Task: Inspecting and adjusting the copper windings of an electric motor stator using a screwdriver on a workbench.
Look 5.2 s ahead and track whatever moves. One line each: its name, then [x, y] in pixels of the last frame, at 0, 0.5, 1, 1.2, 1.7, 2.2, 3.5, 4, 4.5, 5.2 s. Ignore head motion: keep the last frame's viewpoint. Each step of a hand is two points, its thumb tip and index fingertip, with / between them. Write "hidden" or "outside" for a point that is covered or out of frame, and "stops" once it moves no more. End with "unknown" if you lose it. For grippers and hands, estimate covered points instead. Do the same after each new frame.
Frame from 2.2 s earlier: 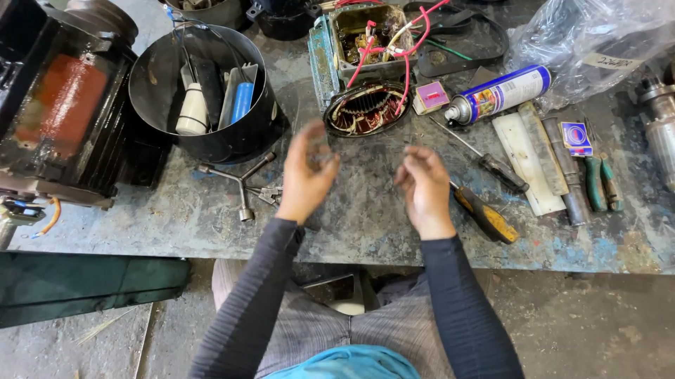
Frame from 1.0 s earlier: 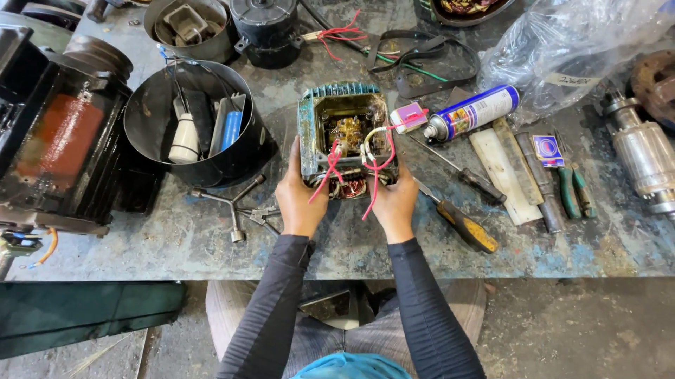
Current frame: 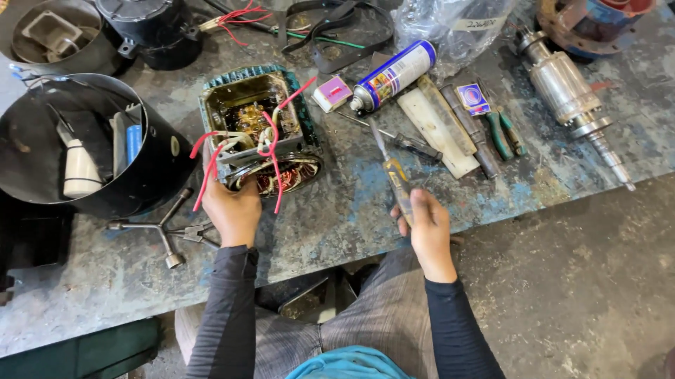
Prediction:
teal motor stator with red wires: [259, 128] [259, 128] [259, 128] [256, 132] [268, 156] stops
yellow and black handled screwdriver: [397, 177] [393, 190] [387, 210] [378, 236] [300, 220] [296, 198] hidden [302, 199] [291, 189] [296, 194]
left hand: [251, 172]/[207, 142] [251, 176]/[205, 146] [252, 174]/[206, 144] [257, 184]/[204, 144] [245, 217]/[230, 190] [240, 216]/[237, 202] [244, 219]/[242, 207] [238, 221]/[238, 207] stops
right hand: [417, 190]/[397, 201] [414, 213]/[382, 205] [377, 248]/[386, 213] [377, 255]/[374, 225] [293, 216]/[285, 188] [292, 211]/[282, 181] [278, 216]/[277, 209] [283, 193]/[280, 176] [278, 178]/[279, 186] [283, 189]/[278, 180]

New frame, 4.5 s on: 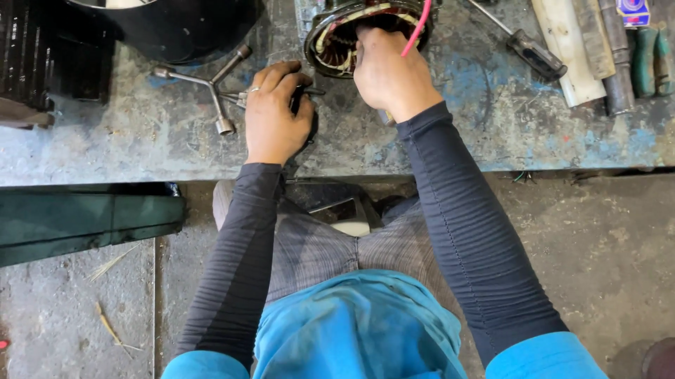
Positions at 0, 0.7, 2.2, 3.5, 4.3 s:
right hand: [363, 50]/[361, 62] [368, 64]/[360, 55] [372, 59]/[357, 58] [365, 78]/[355, 62] [359, 89]/[353, 66]

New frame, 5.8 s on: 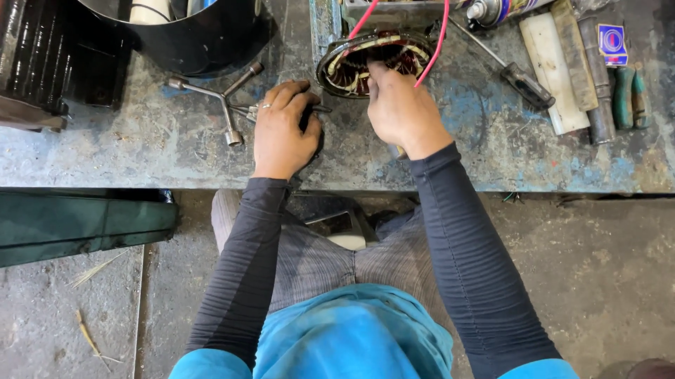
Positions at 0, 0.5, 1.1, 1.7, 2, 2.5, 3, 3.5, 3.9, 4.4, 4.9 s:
right hand: [371, 86]/[369, 66] [373, 81]/[370, 64] [372, 87]/[368, 65] [371, 89]/[367, 68] [374, 111]/[368, 69] [375, 106]/[368, 82] [378, 118]/[373, 93] [377, 109]/[370, 83] [378, 116]/[371, 85] [378, 113]/[369, 87] [373, 102]/[367, 78]

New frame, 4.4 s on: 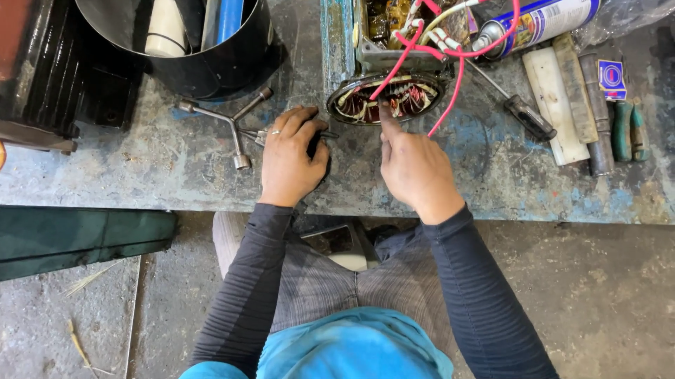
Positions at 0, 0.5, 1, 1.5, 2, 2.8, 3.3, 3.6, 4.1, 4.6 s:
yellow and black handled screwdriver: hidden hidden hidden hidden hidden hidden [380, 122] [383, 129] [387, 144] [393, 150]
right hand: [386, 144]/[378, 117] [381, 132]/[375, 107] [386, 138]/[379, 109] [378, 117]/[376, 111] [381, 116]/[377, 106] [376, 114]/[378, 91] [384, 115]/[371, 113] [378, 104]/[371, 110] [376, 145]/[376, 109] [386, 153]/[377, 126]

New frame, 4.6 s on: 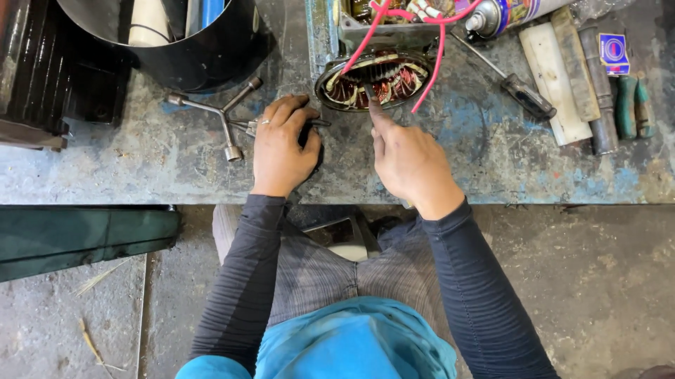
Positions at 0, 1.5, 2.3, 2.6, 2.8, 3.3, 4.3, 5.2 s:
yellow and black handled screwdriver: [384, 135] hidden hidden hidden hidden hidden [375, 109] [383, 130]
right hand: [376, 137]/[367, 110] [381, 124]/[369, 96] [379, 123]/[367, 99] [376, 120]/[364, 92] [375, 122]/[364, 103] [370, 107]/[365, 101] [365, 98]/[364, 87] [362, 120]/[359, 105]

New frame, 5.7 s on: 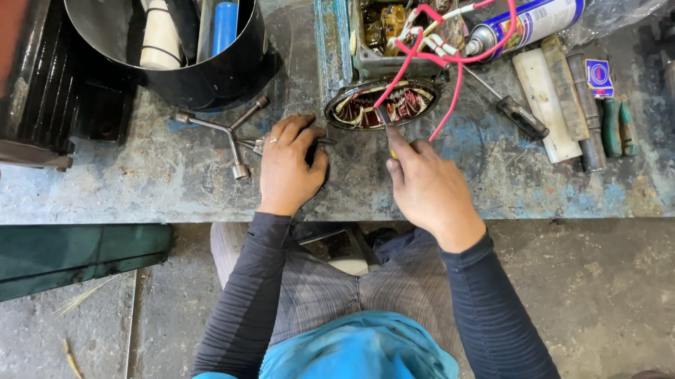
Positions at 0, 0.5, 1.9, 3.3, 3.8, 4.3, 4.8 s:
right hand: [390, 165]/[386, 132] [395, 160]/[387, 133] [389, 152]/[384, 120] [382, 120]/[378, 114] [373, 116]/[376, 113] [377, 117]/[374, 120] [384, 115]/[380, 123]

